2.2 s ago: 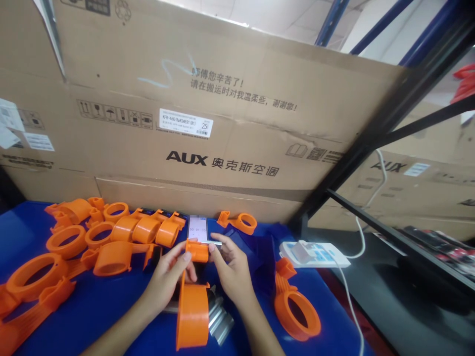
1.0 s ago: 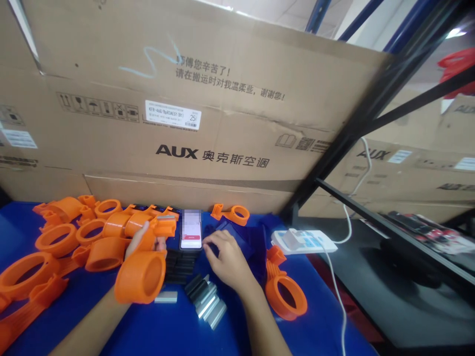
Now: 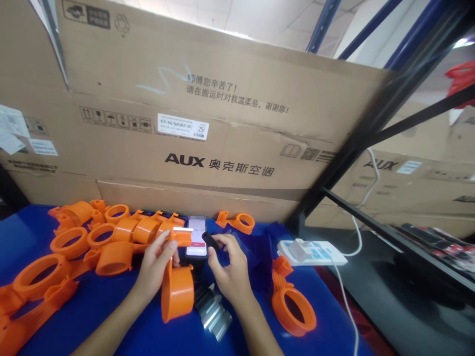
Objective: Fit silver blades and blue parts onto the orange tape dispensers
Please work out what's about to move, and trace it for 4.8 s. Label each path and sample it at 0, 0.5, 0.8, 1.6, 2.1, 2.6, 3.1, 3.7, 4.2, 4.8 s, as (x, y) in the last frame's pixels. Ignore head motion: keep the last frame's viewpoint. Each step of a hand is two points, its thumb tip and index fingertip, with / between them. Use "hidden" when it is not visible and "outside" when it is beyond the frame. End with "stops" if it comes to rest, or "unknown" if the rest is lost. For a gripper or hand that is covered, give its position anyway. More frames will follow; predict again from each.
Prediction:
orange tape dispenser: (177, 282) (184, 294) (187, 291) (160, 288) (165, 295) (180, 296) (168, 287) (154, 278) stops
silver blade: (183, 229) (189, 239) (186, 240) hidden hidden hidden hidden hidden hidden hidden
black plastic piece: (210, 241) (196, 247) (190, 247) (168, 235) (176, 242) (181, 242) (166, 236) (152, 229) stops
small blue plastic part: hidden hidden hidden hidden (222, 260) (204, 251) hidden hidden hidden hidden
left hand: (175, 239)/(176, 234) (192, 258)/(194, 241) (189, 252)/(191, 247) (165, 233)/(169, 258) (174, 239)/(176, 260) (179, 242)/(187, 248) (161, 238)/(172, 251) (147, 231)/(156, 246) (149, 233)/(160, 246) (146, 232)/(157, 243)
right hand: (213, 247)/(210, 240) (204, 255)/(198, 243) (203, 258)/(194, 241) (221, 257)/(218, 254) (219, 257)/(219, 261) (205, 251)/(208, 252) (213, 245)/(206, 244) (174, 263)/(177, 257) (171, 270)/(172, 263) (167, 277)/(169, 272)

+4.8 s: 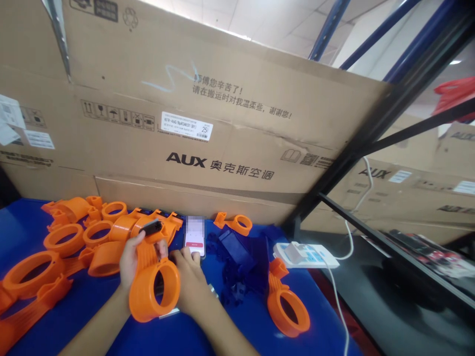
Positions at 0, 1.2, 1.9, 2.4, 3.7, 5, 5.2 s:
orange tape dispenser: (152, 278) (149, 273) (151, 275) (150, 276) (178, 288) (173, 294) (174, 293)
black plastic piece: (151, 228) (147, 225) (148, 226) (150, 227) (176, 237) (182, 242) (181, 243)
left hand: (146, 231)/(157, 243) (141, 229)/(154, 241) (142, 230)/(154, 240) (143, 229)/(154, 239) (174, 239)/(180, 240) (180, 241)/(185, 262) unknown
right hand: (165, 278)/(167, 272) (166, 277)/(170, 270) (166, 273)/(165, 267) (186, 315)/(175, 308) (195, 253)/(191, 242) (198, 257)/(197, 233) (200, 255)/(193, 237)

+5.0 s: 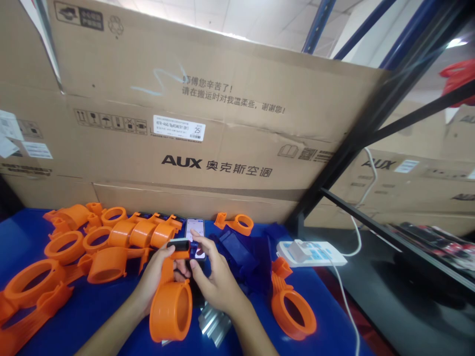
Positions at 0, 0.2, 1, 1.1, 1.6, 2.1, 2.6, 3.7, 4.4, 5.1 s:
orange tape dispenser: (170, 299) (171, 298) (176, 296) (176, 295) (180, 297) (176, 294) (171, 314) (173, 290) (181, 292) (190, 293)
black plastic piece: (179, 245) (178, 246) (175, 248) (174, 248) (177, 249) (171, 247) (181, 259) hidden hidden hidden
small blue plastic part: (194, 248) (193, 250) (188, 250) (188, 250) (190, 251) (185, 247) (193, 268) (163, 241) (169, 248) (175, 255)
translucent blue plastic cover: hidden hidden hidden hidden hidden hidden hidden (234, 240) (229, 240) (195, 256)
right hand: (195, 260)/(193, 236) (197, 258)/(189, 240) (195, 257)/(191, 255) (196, 257)/(191, 257) (196, 260)/(191, 263) (194, 261)/(185, 254) (190, 269)/(182, 250) (231, 238)/(235, 228) (234, 236)/(233, 235) (195, 265)/(193, 246)

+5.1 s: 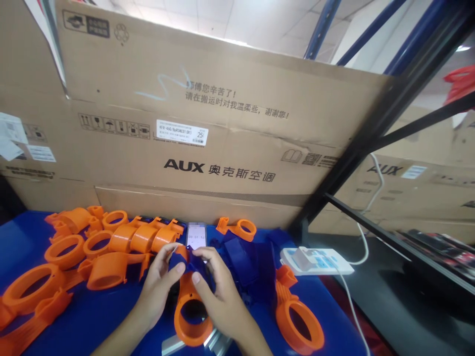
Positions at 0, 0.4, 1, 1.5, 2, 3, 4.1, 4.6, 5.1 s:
orange tape dispenser: (191, 302) (188, 290) (191, 289) (181, 257) (176, 257) hidden (88, 336) stops
translucent blue plastic cover: (197, 263) (199, 264) (199, 266) (192, 270) (190, 274) hidden (122, 316) stops
right hand: (197, 272)/(195, 252) (196, 270)/(194, 253) (196, 273)/(193, 255) (189, 282)/(191, 251) (186, 284)/(188, 252) (247, 256)/(219, 247) (247, 262)/(217, 254) (250, 260)/(219, 256) (210, 261)/(195, 248)

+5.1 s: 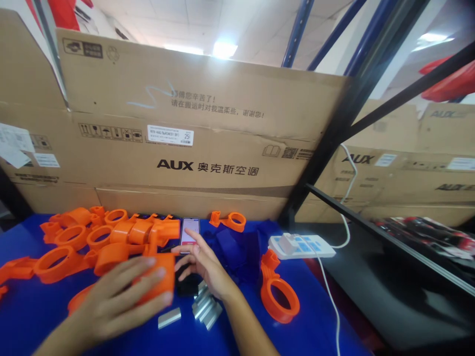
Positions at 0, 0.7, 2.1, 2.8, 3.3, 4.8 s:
orange tape dispenser: hidden (200, 257) (172, 266) (179, 276) (179, 275) (166, 261)
silver blade: (169, 317) (169, 317) (209, 235) (211, 231) (208, 232) (173, 217)
right hand: (196, 242)/(185, 234) (210, 229)/(202, 231) (204, 234)/(205, 237) (207, 232)/(207, 234) (204, 235)/(203, 234) (187, 298)/(189, 285)

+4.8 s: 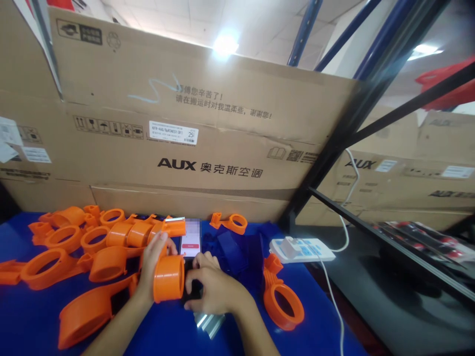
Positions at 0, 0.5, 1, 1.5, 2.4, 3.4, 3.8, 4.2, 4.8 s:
orange tape dispenser: (168, 269) (173, 272) (187, 289) (190, 293) (185, 291) (178, 297) (177, 299) (181, 301) (172, 300)
silver blade: (174, 220) (179, 222) (194, 236) hidden hidden hidden hidden hidden hidden
black plastic piece: hidden hidden (210, 241) (199, 244) (182, 244) (183, 243) (184, 246) (185, 248) (182, 244)
left hand: (167, 232)/(172, 249) (173, 236)/(176, 251) (192, 250)/(192, 242) (197, 254)/(196, 241) (183, 242)/(182, 247) (183, 243)/(189, 259) (182, 245)/(189, 263) (184, 244)/(190, 268) (181, 243)/(181, 265)
right hand: (188, 305)/(190, 291) (180, 312)/(177, 294) (208, 246)/(206, 234) (203, 251)/(198, 235) (221, 246)/(219, 238) (200, 246)/(196, 236) (206, 241)/(199, 238) (206, 248)/(201, 247) (211, 240)/(206, 238)

